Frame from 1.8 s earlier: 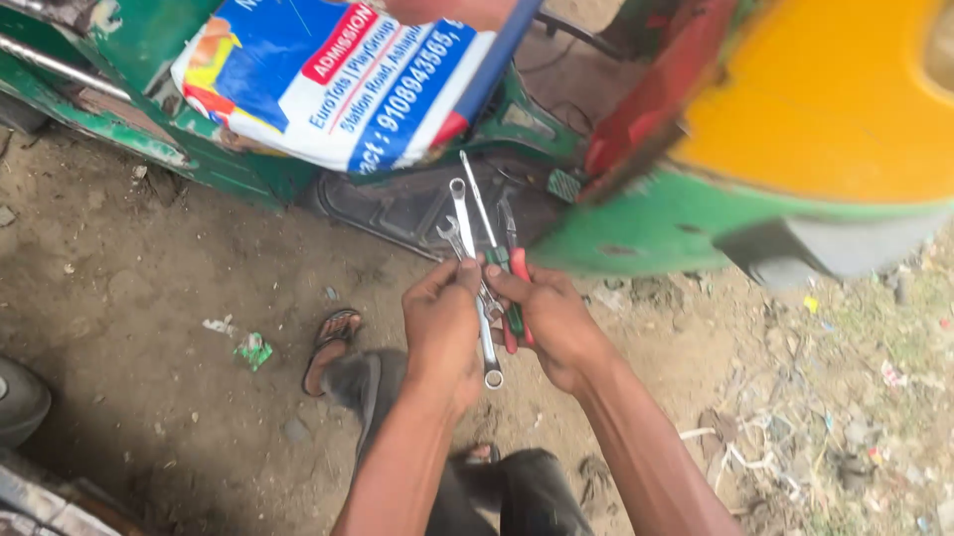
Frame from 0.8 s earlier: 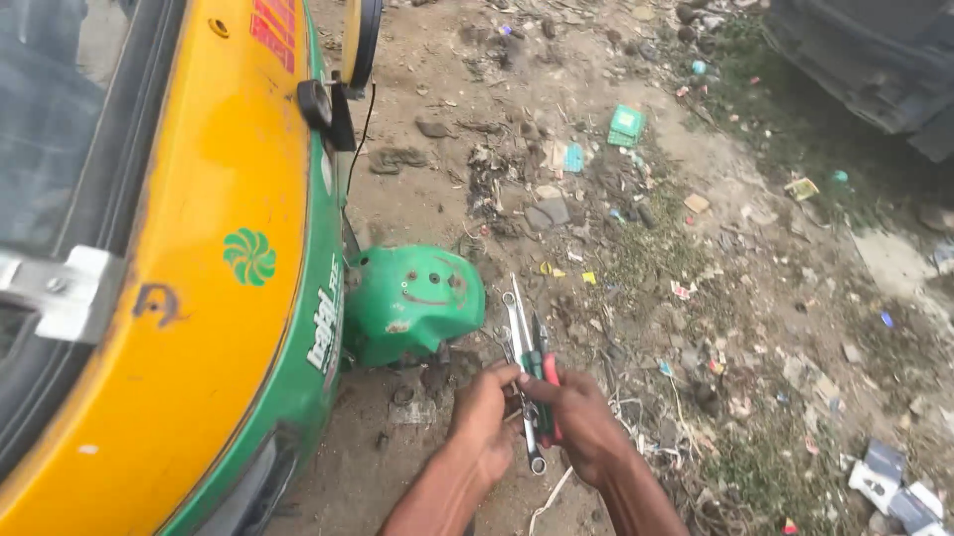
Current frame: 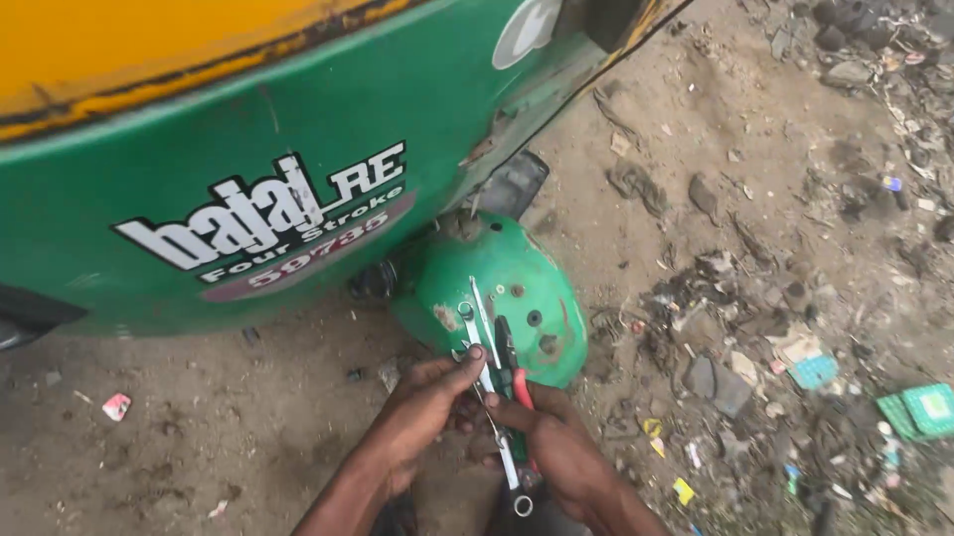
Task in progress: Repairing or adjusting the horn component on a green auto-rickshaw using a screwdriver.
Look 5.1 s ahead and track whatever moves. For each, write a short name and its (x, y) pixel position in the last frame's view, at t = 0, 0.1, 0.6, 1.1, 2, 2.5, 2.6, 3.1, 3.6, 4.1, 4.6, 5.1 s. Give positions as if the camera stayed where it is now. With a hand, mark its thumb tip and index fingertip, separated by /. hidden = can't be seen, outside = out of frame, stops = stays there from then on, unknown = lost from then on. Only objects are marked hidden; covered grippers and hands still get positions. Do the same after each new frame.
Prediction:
bunch of spanners and red pliers: (499, 402) (489, 376) (432, 302) (474, 288) hidden hidden hidden hidden hidden hidden hidden hidden
green-handled screwdriver: (499, 372) (492, 351) (437, 288) (475, 288) (604, 150) (591, 194) (591, 183) (613, 148) (599, 162) (592, 171) (587, 168) (585, 164)
round horn with metal bracket: (373, 281) (373, 281) (407, 160) (431, 141) (466, 169) (471, 157) (469, 155) (466, 152) (473, 158) (474, 157) (467, 149) (463, 154)
left hand: (477, 353)/(492, 385) (426, 316)/(451, 329) (428, 168)/(391, 144) (446, 151)/(420, 124) (442, 120)/(478, 152) (450, 108)/(486, 131) (449, 106)/(486, 125) (445, 103)/(473, 114) (452, 105)/(491, 129) (453, 98)/(489, 142) (440, 88)/(475, 125) (457, 102)/(465, 134)
right hand: (489, 389)/(476, 391) (487, 382)/(471, 382) (427, 308)/(419, 306) (478, 303)/(494, 294) (623, 200)/(618, 161) (601, 202)/(606, 177) (603, 196)/(606, 171) (632, 167)/(637, 137) (614, 179)/(620, 147) (605, 186)/(609, 153) (607, 187)/(608, 166) (607, 173)/(605, 155)

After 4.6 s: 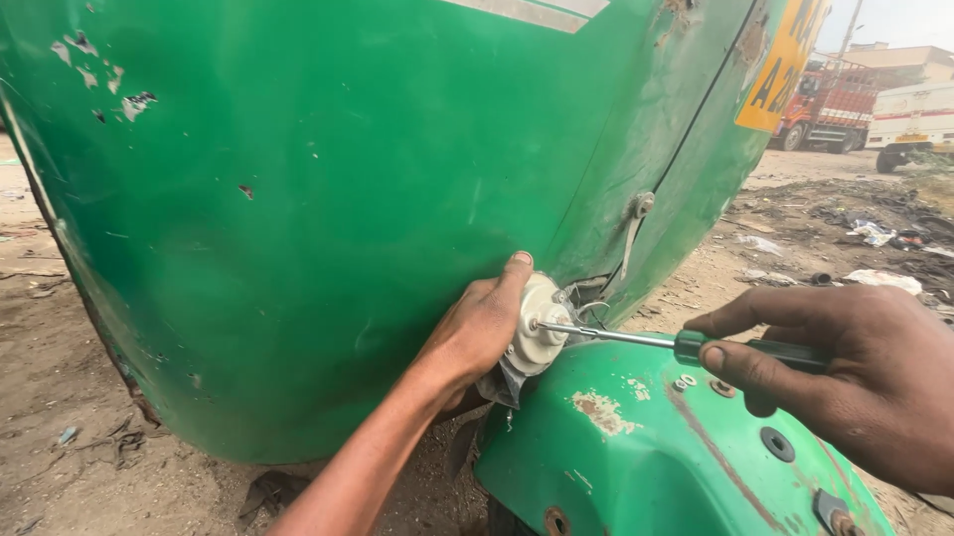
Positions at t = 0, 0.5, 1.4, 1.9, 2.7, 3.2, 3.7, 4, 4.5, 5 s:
green-handled screwdriver: (681, 345) (677, 345) (661, 353) (660, 363) (670, 348) (663, 330) (667, 324) (663, 325) (674, 316) (684, 301)
round horn with metal bracket: (534, 329) (533, 325) (531, 319) (531, 325) (528, 314) (520, 304) (522, 303) (520, 303) (525, 295) (523, 293)
left hand: (520, 254)/(543, 313) (541, 249)/(535, 310) (545, 265)/(543, 256) (549, 262)/(539, 281) (546, 247)/(536, 289) (534, 235)/(526, 292) (537, 233)/(527, 287) (538, 232)/(530, 292) (539, 219)/(533, 267) (542, 214)/(544, 275)
right hand: (716, 359)/(706, 349) (710, 345)/(697, 343) (676, 355)/(685, 380) (680, 378)/(678, 370) (671, 377)/(676, 328) (667, 347)/(688, 329) (675, 349)/(679, 297) (674, 323)/(679, 307) (685, 329)/(696, 293) (695, 319)/(698, 274)

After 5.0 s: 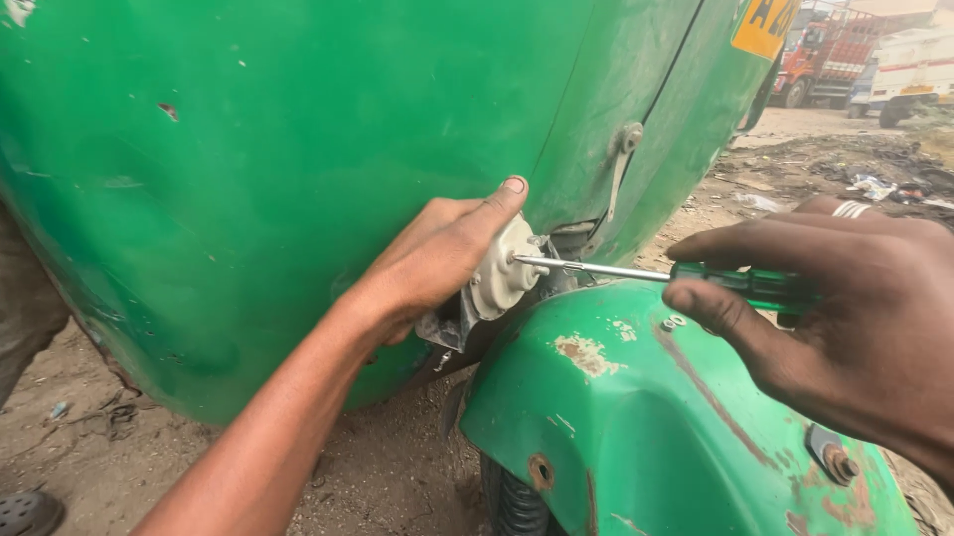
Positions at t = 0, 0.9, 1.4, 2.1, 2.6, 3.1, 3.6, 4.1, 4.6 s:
green-handled screwdriver: (668, 277) (661, 284) (687, 272) (686, 292) (683, 298) (683, 297) (687, 279) (675, 291) (662, 296)
round horn with metal bracket: (499, 271) (492, 266) (509, 242) (511, 231) (514, 228) (514, 221) (515, 202) (511, 199) (511, 208)
left hand: (515, 185)/(524, 251) (499, 182)/(515, 260) (503, 194)/(536, 205) (523, 173)/(525, 216) (526, 240)/(523, 228) (525, 234)/(516, 226) (533, 218)/(517, 207) (525, 218)/(514, 201) (523, 229)/(505, 215)
right hand: (678, 297)/(684, 246) (666, 315)/(679, 254) (687, 301)/(712, 263) (683, 340)/(714, 298) (704, 321)/(721, 318) (719, 316)/(728, 316) (691, 297)/(690, 272) (666, 328)/(683, 305) (689, 309)/(677, 313)

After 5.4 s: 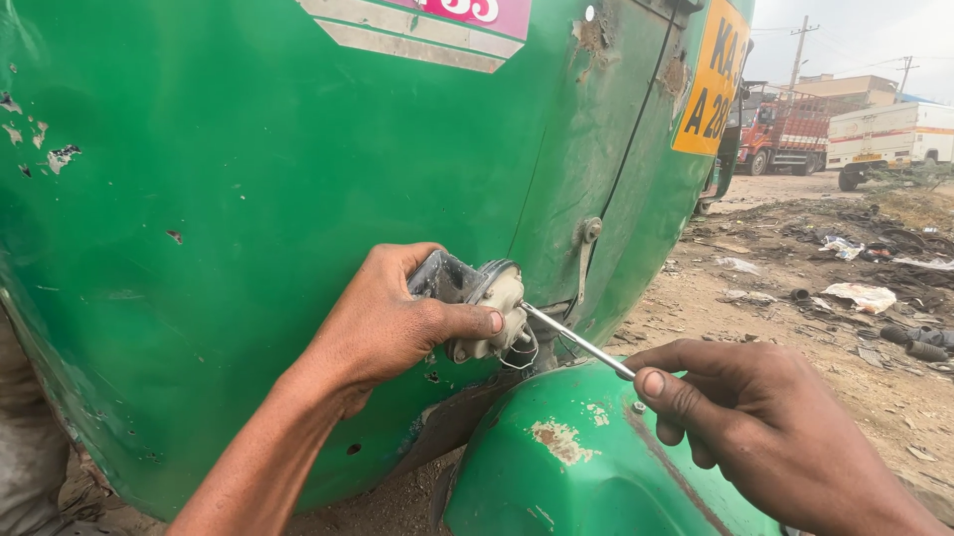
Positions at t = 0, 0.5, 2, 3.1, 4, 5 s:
green-handled screwdriver: (620, 369) (637, 380) (654, 405) (638, 360) (625, 362) (600, 357)
left hand: (495, 322)/(477, 313) (501, 324)/(484, 311) (495, 336)/(481, 312) (485, 317)/(470, 301) (485, 325)/(472, 307) (473, 319)/(449, 310)
right hand: (648, 386)/(639, 386) (650, 373)/(645, 388) (657, 389)/(645, 411) (640, 385)/(655, 362) (645, 362)/(643, 389) (616, 377)/(614, 361)

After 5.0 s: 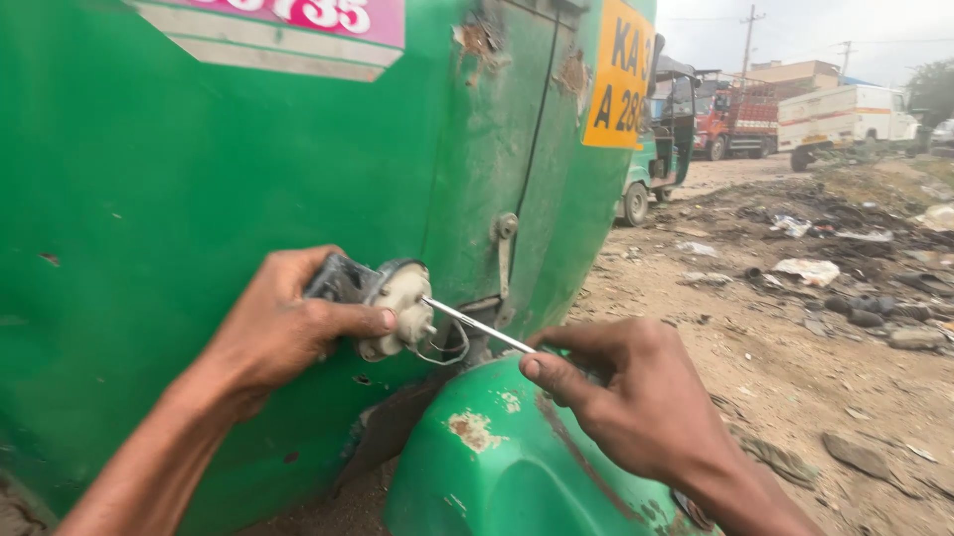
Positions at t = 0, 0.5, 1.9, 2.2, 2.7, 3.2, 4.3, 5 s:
green-handled screwdriver: (522, 347) (532, 347) (498, 351) (496, 347) (508, 345) (495, 324) (487, 325) (468, 314)
round horn with metal bracket: (388, 304) (399, 302) (381, 286) (367, 280) (367, 272) (371, 271) (369, 271) (349, 260)
left hand: (396, 317)/(375, 309) (400, 326)/(392, 307) (384, 266)/(386, 238) (373, 264)/(379, 239) (368, 253)/(373, 230) (372, 247)/(371, 226) (375, 254)/(375, 232) (360, 242)/(362, 221)
right hand: (533, 364)/(538, 350) (543, 346)/(555, 363) (501, 371)/(497, 356) (491, 374)/(497, 336) (525, 347)/(507, 366) (504, 344)/(506, 327) (500, 333)/(501, 346) (481, 325)/(489, 323)

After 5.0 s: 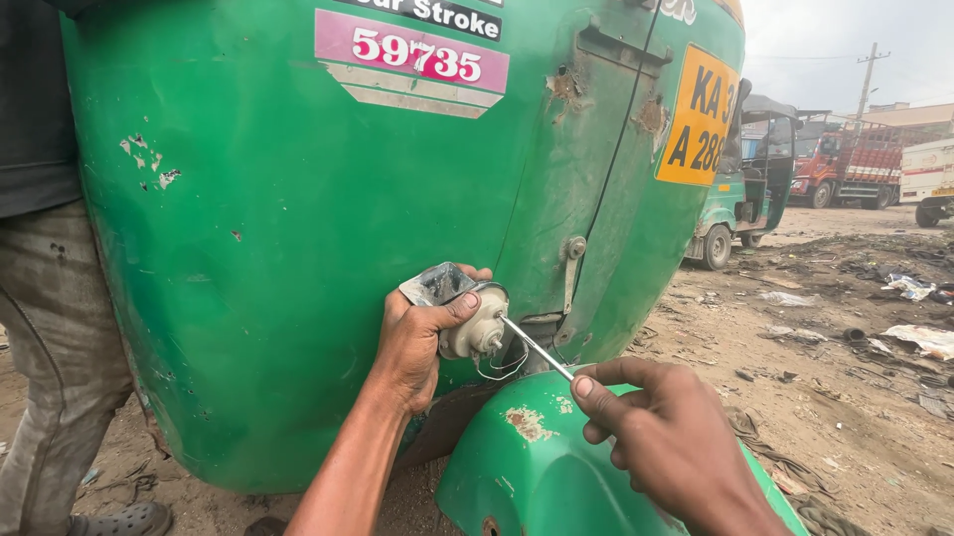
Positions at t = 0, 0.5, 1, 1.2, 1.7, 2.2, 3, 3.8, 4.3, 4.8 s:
green-handled screwdriver: (568, 375) (569, 378) (582, 391) (573, 382) (591, 400) (590, 397) (578, 379) (570, 367) (577, 380) (576, 365)
right hand: (581, 389)/(587, 386) (579, 382)/(590, 383) (590, 389)/(590, 403) (585, 396)/(591, 386) (596, 373)/(579, 406) (607, 375)/(570, 390) (593, 372)/(563, 390) (578, 371)/(572, 389) (569, 384)/(587, 360) (577, 377)/(598, 361)

